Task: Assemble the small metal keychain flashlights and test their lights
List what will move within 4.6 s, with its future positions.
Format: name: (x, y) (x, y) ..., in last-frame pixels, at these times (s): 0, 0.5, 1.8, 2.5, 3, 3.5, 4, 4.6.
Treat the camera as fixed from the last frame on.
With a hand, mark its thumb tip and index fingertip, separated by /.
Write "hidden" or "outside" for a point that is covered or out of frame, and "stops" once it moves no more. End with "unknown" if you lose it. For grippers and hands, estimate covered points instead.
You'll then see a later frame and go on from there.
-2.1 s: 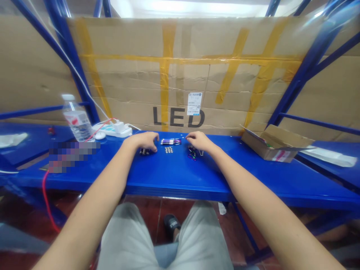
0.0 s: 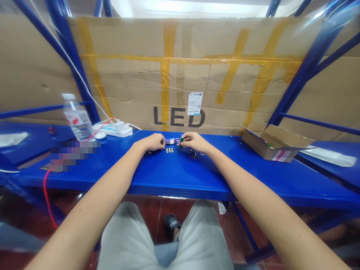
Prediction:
left hand: (161, 148)/(164, 149) (161, 149)/(163, 150) (161, 147)/(164, 148) (177, 138)/(180, 135) (180, 140)/(183, 138) (181, 139)/(184, 138) (180, 139)/(182, 139) (169, 136)/(173, 136)

